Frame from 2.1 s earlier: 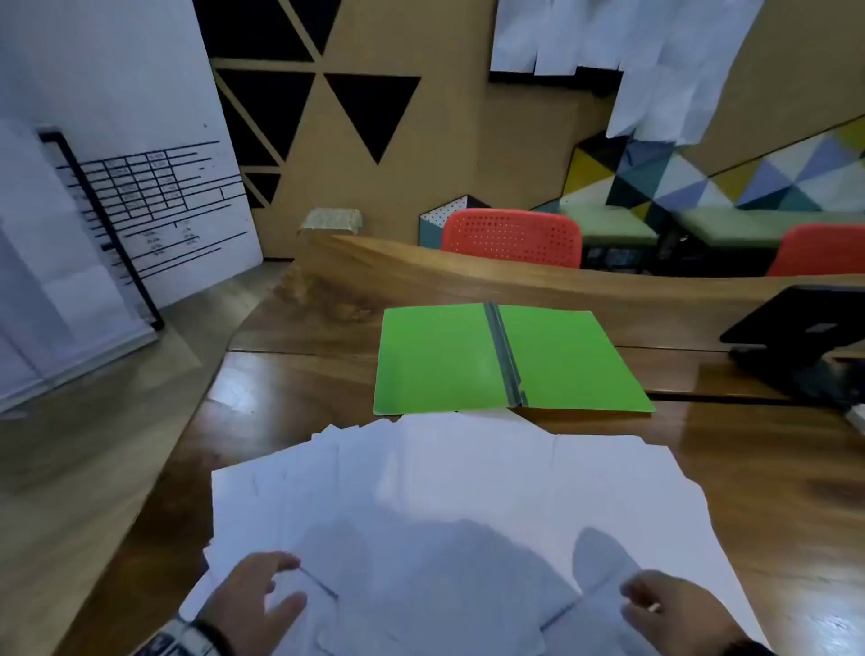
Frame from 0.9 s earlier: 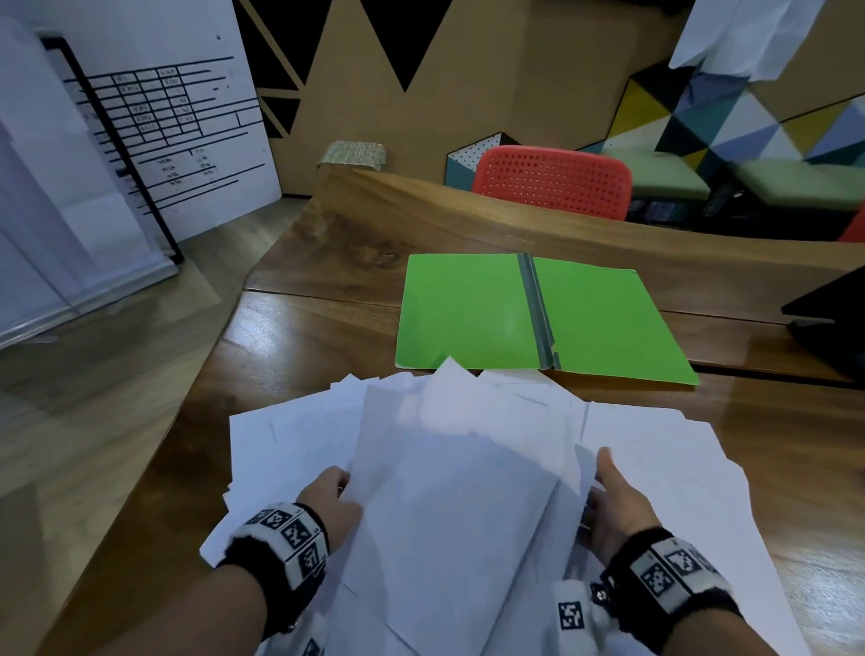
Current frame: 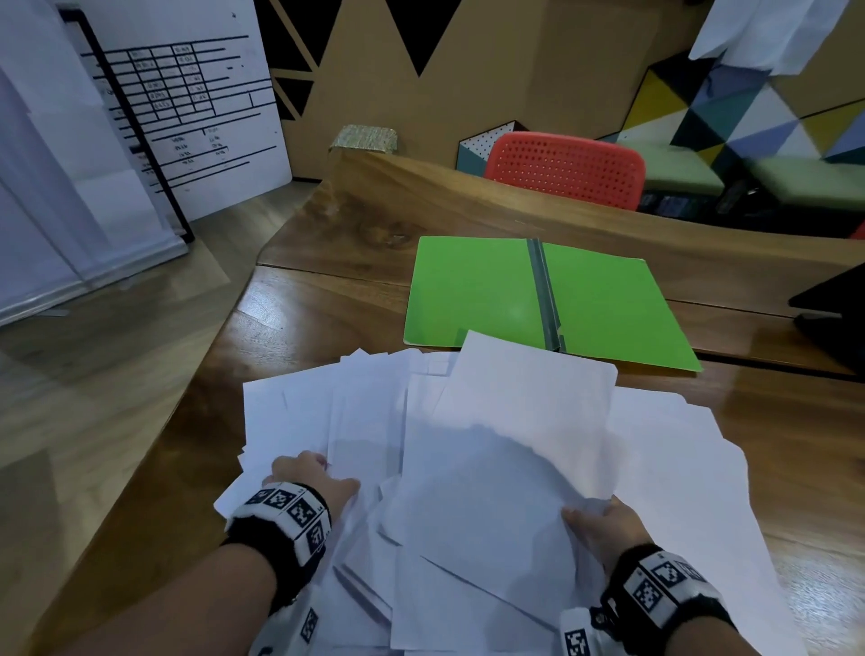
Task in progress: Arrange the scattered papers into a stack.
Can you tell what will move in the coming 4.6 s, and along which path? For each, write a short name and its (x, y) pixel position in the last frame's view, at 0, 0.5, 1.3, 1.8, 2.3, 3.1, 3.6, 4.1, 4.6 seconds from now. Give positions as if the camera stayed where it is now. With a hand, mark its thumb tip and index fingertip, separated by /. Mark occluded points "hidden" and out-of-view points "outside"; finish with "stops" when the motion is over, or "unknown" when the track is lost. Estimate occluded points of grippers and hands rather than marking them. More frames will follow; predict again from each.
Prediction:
stack of white papers: (493, 487) (471, 482) (468, 496) (470, 496) (449, 497) (445, 515) (456, 520) (458, 513) (458, 510)
left hand: (357, 480)/(320, 461) (399, 455)/(374, 459) (377, 495)/(371, 476) (377, 494)/(370, 477) (376, 494)/(373, 488) (387, 494)/(380, 479) (384, 490)/(376, 478) stops
right hand: (556, 516)/(571, 522) (532, 505)/(532, 486) (643, 483)/(675, 499) (663, 490)/(673, 503) (693, 362)/(701, 380) (527, 491)/(515, 470) (670, 521)/(709, 532) (704, 526)/(711, 523) (828, 506)/(823, 498)

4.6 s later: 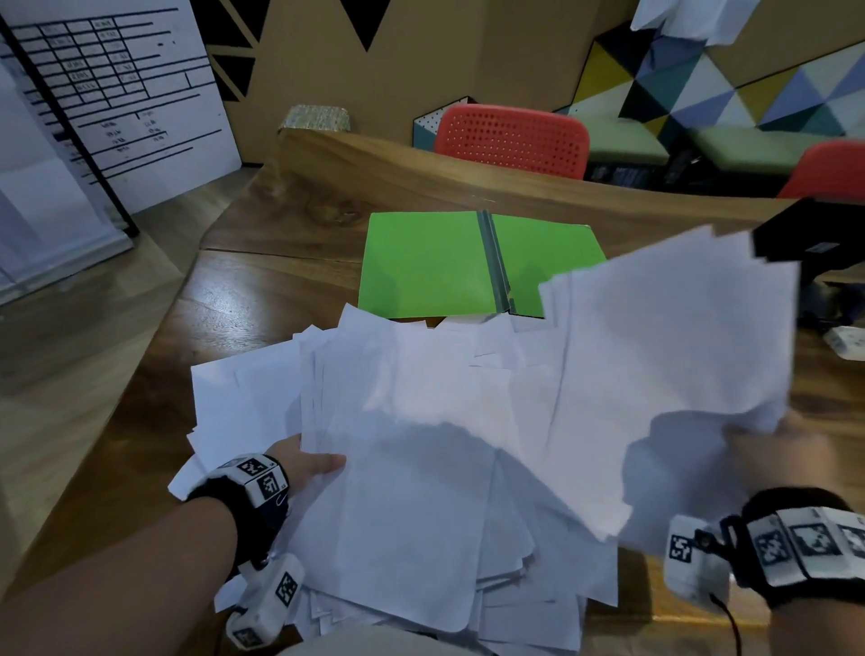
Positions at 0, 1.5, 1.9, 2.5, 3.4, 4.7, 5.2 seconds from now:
left hand: (343, 459)/(332, 450) (326, 462)/(316, 450) (328, 461)/(317, 448) (327, 458)/(317, 447) (345, 449)/(310, 449) (327, 462)/(311, 453) (325, 463)/(311, 452)
right hand: (735, 426)/(733, 421) (573, 460)/(580, 468) (577, 441)/(593, 444) (611, 442)/(613, 436) (499, 459)/(499, 446) (579, 450)/(602, 465) (647, 444)/(660, 452)

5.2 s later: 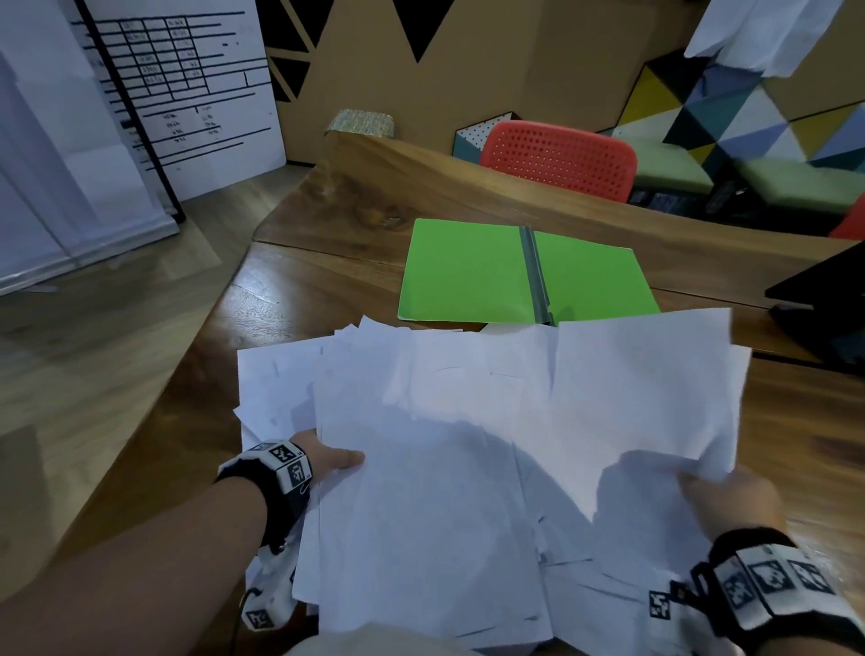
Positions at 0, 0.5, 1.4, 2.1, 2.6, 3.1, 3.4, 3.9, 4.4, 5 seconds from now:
stack of white papers: (432, 480) (435, 489) (419, 466) (401, 461) (420, 468) (429, 473) (428, 465) (419, 471) stops
left hand: (360, 458)/(345, 446) (363, 462)/(353, 452) (339, 456)/(334, 437) (337, 455)/(325, 441) (353, 428)/(325, 436) (352, 439)/(333, 437) (346, 443)/(329, 439) (347, 461)/(329, 444) stops
right hand: (687, 475)/(699, 486) (735, 366)/(747, 366) (564, 458)/(570, 466) (627, 452)/(639, 460) (541, 407)/(548, 403) (526, 444)/(513, 424) (547, 446)/(541, 436) (538, 460)/(556, 434) (609, 447)/(634, 449) (561, 482)/(576, 479)

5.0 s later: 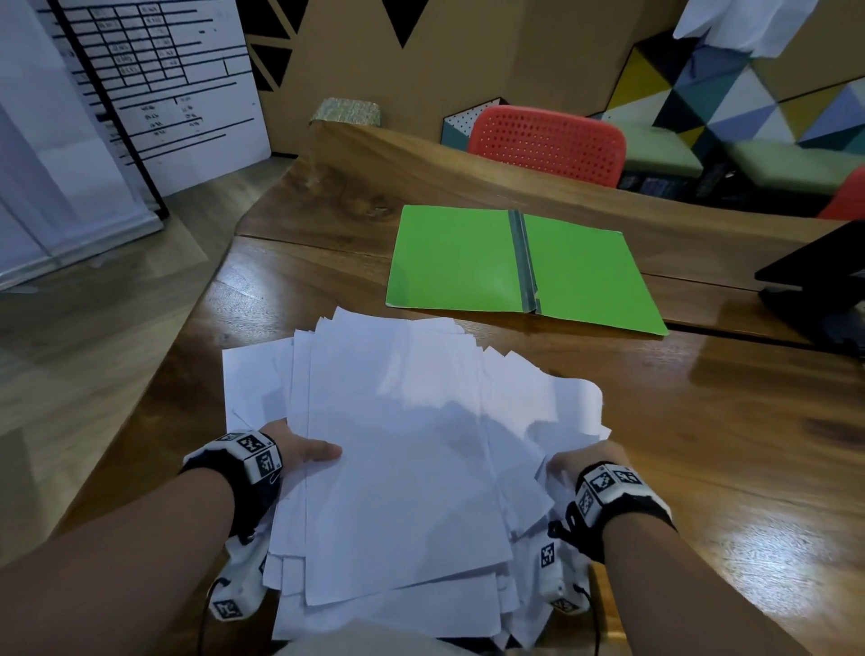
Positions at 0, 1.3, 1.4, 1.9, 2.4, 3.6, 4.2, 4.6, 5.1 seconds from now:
stack of white papers: (412, 467) (409, 460) (407, 460) (403, 463) (417, 458) (459, 453) (465, 444) (475, 451) (441, 453)
left hand: (338, 452)/(316, 438) (339, 451)/(323, 437) (339, 450)/(323, 436) (342, 449)/(314, 440) (381, 438)/(346, 417) (348, 422)/(325, 435) (364, 435)/(351, 445) (230, 294)/(234, 300) (358, 409)/(352, 404)
right hand: (554, 471)/(568, 468) (559, 447)/(572, 449) (550, 463)/(559, 463) (709, 292)/(713, 288) (454, 456)/(488, 433) (517, 471)/(536, 479) (529, 472)/(549, 480) (534, 469)/(549, 480) (504, 444)/(506, 461)

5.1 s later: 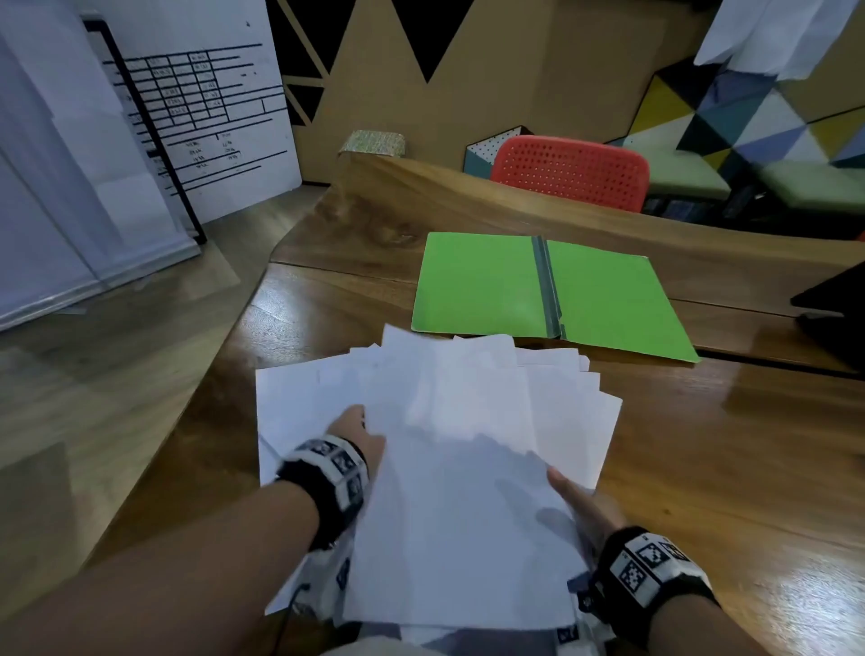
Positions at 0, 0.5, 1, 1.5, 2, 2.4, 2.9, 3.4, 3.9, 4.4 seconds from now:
stack of white papers: (466, 480) (479, 481) (479, 483) (492, 480) (489, 488) (488, 482) (491, 487) (486, 483) (486, 494) (487, 476)
left hand: (384, 433)/(379, 427) (357, 433)/(293, 443) (345, 437)/(321, 427) (351, 416)/(343, 415) (336, 307)/(325, 305) (437, 475)/(398, 443) (311, 439)/(253, 438) (330, 411)/(318, 418) (320, 223)/(308, 209) (438, 479)/(405, 446)
right hand: (530, 472)/(533, 491) (532, 512)/(552, 519) (531, 504)/(547, 510) (554, 497)/(574, 499) (549, 493)/(568, 496) (542, 483)/(552, 495) (542, 505)/(560, 503) (529, 499)/(561, 502) (543, 503)/(564, 511) (538, 465)/(549, 489)

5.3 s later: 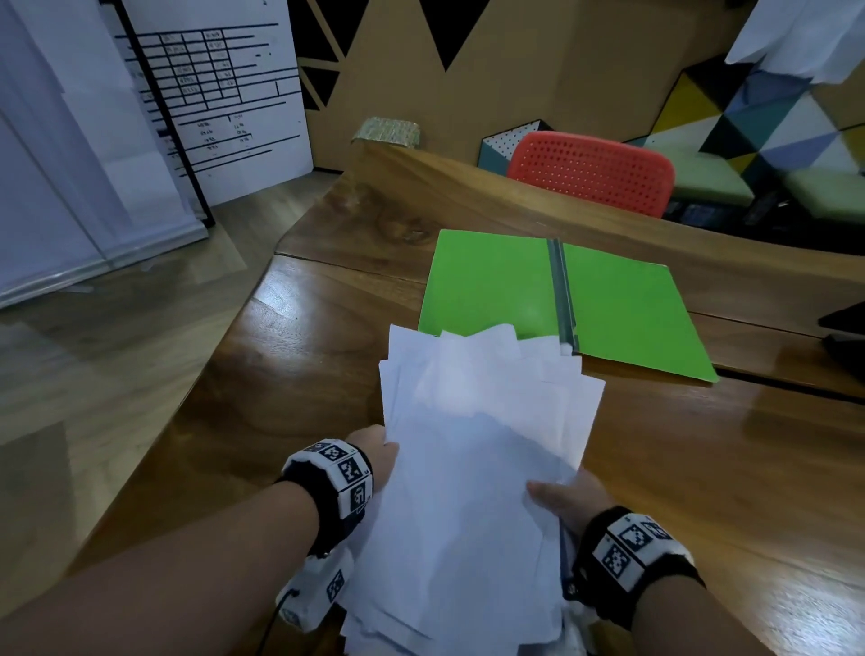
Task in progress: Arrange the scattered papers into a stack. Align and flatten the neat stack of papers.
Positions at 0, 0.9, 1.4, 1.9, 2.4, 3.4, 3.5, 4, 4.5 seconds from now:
stack of white papers: (473, 487) (485, 257) (487, 298) (516, 313) (479, 369) (478, 381) (487, 363) (491, 373) (491, 377)
left hand: (388, 439)/(384, 455) (407, 331)/(392, 331) (399, 329)/(372, 266) (427, 348)/(412, 343) (433, 389)/(409, 333) (437, 327)/(411, 306) (417, 305)/(398, 320) (425, 284)/(397, 210) (368, 240)/(369, 246)
right hand: (521, 488)/(530, 480) (525, 366)/(534, 338) (556, 387)/(570, 341) (572, 397)/(586, 335) (538, 427)/(550, 345) (561, 390)/(560, 326) (538, 359)/(562, 317) (638, 307)/(642, 294) (658, 349)/(656, 264)

